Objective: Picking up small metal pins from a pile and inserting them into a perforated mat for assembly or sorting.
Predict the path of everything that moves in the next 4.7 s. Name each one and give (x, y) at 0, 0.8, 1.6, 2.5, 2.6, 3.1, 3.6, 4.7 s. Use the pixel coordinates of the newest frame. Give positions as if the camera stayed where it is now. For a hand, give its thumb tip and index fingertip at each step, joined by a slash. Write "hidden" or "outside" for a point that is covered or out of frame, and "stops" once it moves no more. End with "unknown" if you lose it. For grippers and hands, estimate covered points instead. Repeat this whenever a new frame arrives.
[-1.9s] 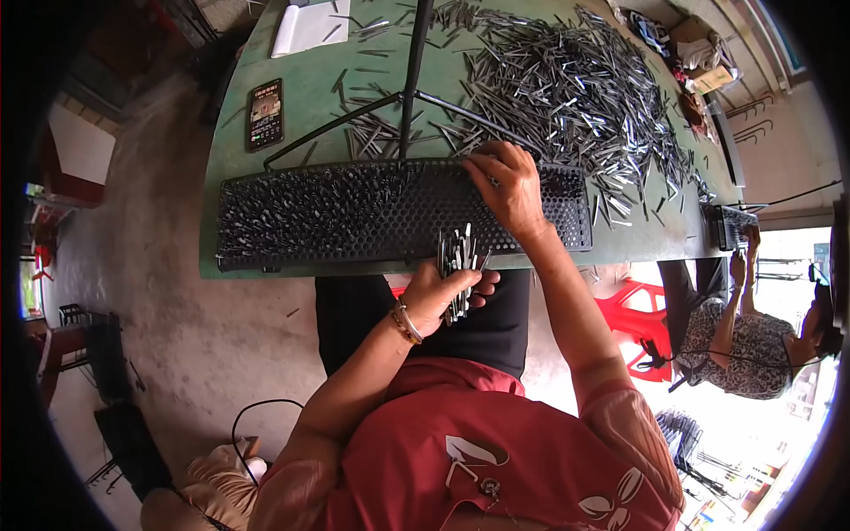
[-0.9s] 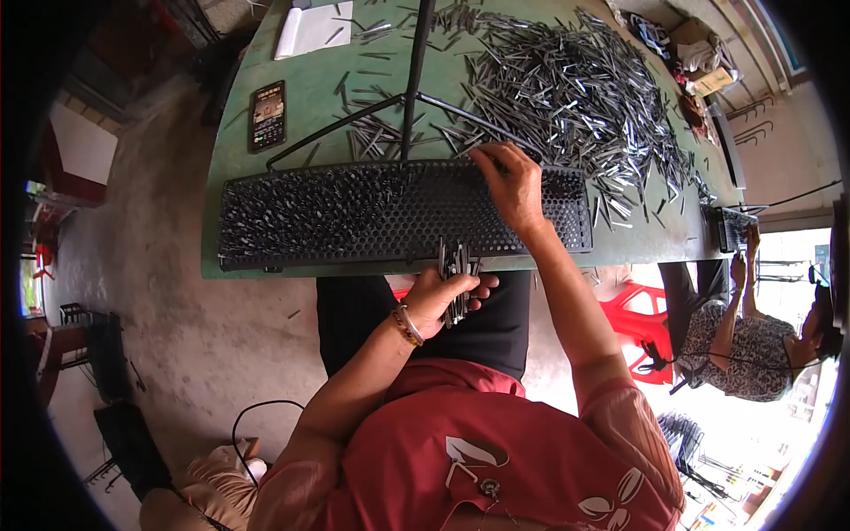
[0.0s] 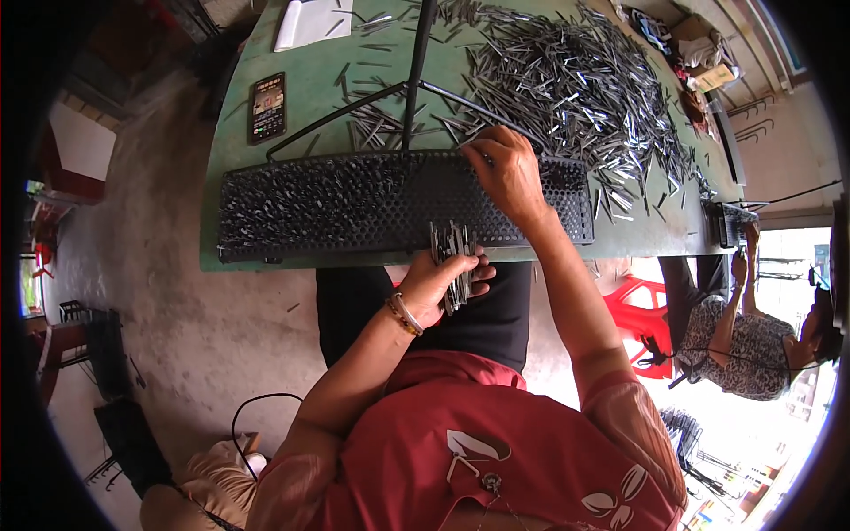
bundle of metal pins: (454, 264) (445, 258) (453, 269) (443, 258) (444, 258) (452, 271) (450, 270) (434, 258)
left hand: (473, 260)/(479, 251) (466, 251)/(470, 243) (470, 264)/(473, 253) (462, 248)/(468, 239) (463, 247)/(469, 237) (468, 263)/(473, 260) (468, 263)/(474, 255) (453, 247)/(461, 239)
right hand: (469, 153)/(475, 149) (464, 214)/(469, 210) (472, 147)/(471, 137) (458, 222)/(464, 221) (459, 225)/(467, 227) (461, 136)/(468, 130) (447, 158)/(450, 150) (454, 171)/(459, 169)

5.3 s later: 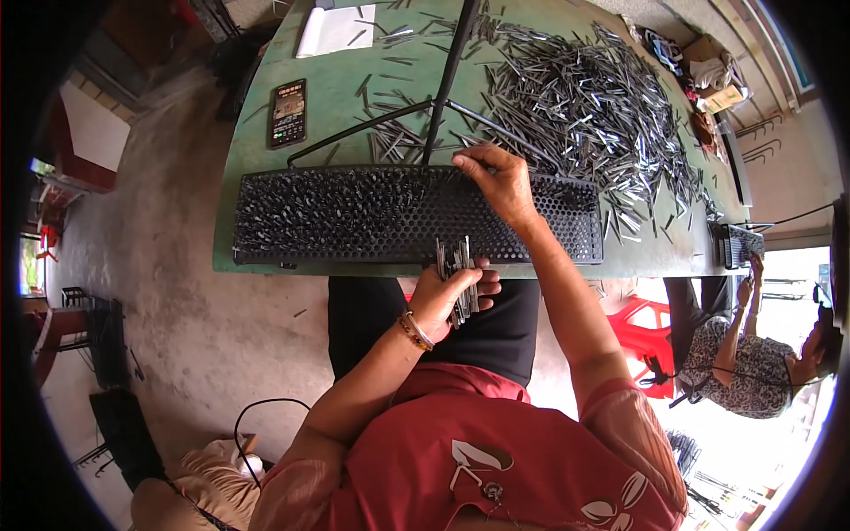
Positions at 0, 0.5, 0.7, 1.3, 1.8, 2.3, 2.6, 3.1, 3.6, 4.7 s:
bundle of metal pins: (458, 280) (456, 280) (457, 280) (447, 274) (445, 274) (438, 271) (429, 260) (442, 267) (455, 281) (446, 275)
thin metal pin: hidden hidden hidden (466, 245) (464, 211) (462, 176) (464, 232) (475, 245) (464, 151) hidden
left hand: (477, 273)/(484, 264) (477, 272)/(484, 265) (477, 273)/(485, 266) (458, 263)/(469, 260) (459, 264)/(469, 260) (453, 260)/(460, 256) (444, 249)/(450, 245) (458, 256)/(461, 260) (474, 274)/(477, 274) (469, 262)/(470, 264)
right hand: (460, 164)/(462, 157) (457, 174)/(459, 161) (459, 168)/(461, 157) (468, 220)/(471, 214) (464, 183)/(466, 172) (479, 169)/(481, 166) (471, 206)/(470, 205) (478, 219)/(479, 214) (468, 165)/(474, 155) (474, 217)/(474, 213)

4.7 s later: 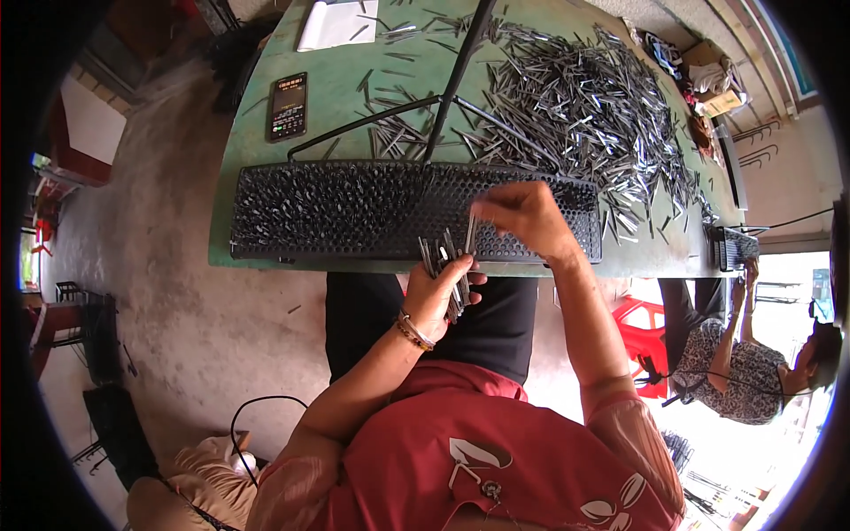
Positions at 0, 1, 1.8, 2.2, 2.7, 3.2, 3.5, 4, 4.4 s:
few thin metal pins: hidden hidden hidden (456, 238) (455, 226) (465, 196) hidden hidden hidden
thin metal pin: hidden hidden hidden hidden (442, 231) (445, 227) (455, 233) stops
left hand: (470, 259)/(470, 261) (468, 258)/(470, 266) (466, 259)/(473, 258) (467, 258)/(472, 252) (452, 251)/(460, 242) (449, 253)/(458, 252) (459, 258)/(466, 260) stops
right hand: (475, 214)/(475, 210) (470, 175)/(472, 165) (465, 196)/(470, 187) (459, 221)/(458, 226) (459, 202)/(458, 208) (479, 169)/(477, 168) (456, 165)/(458, 156) (454, 172)/(455, 162) (451, 183)/(450, 171)

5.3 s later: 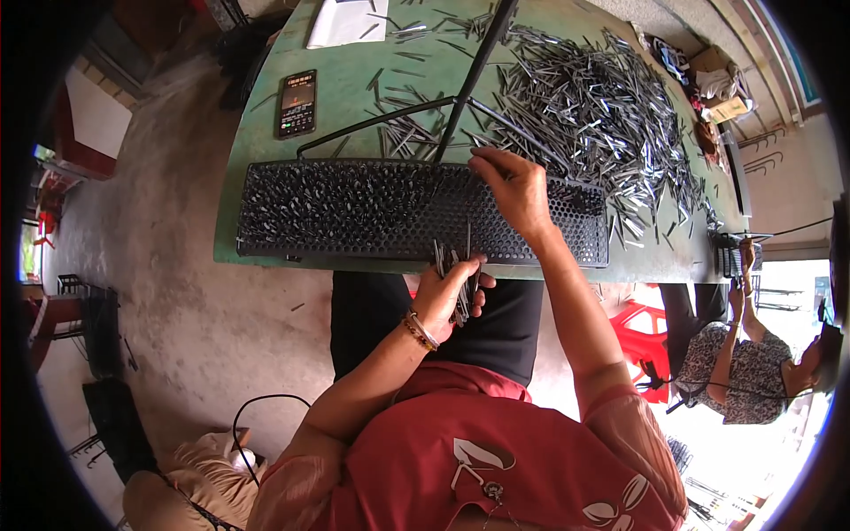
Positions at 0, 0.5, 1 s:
right hand: (480, 165)/(479, 153) (474, 184)/(468, 168) (471, 204)/(471, 195)

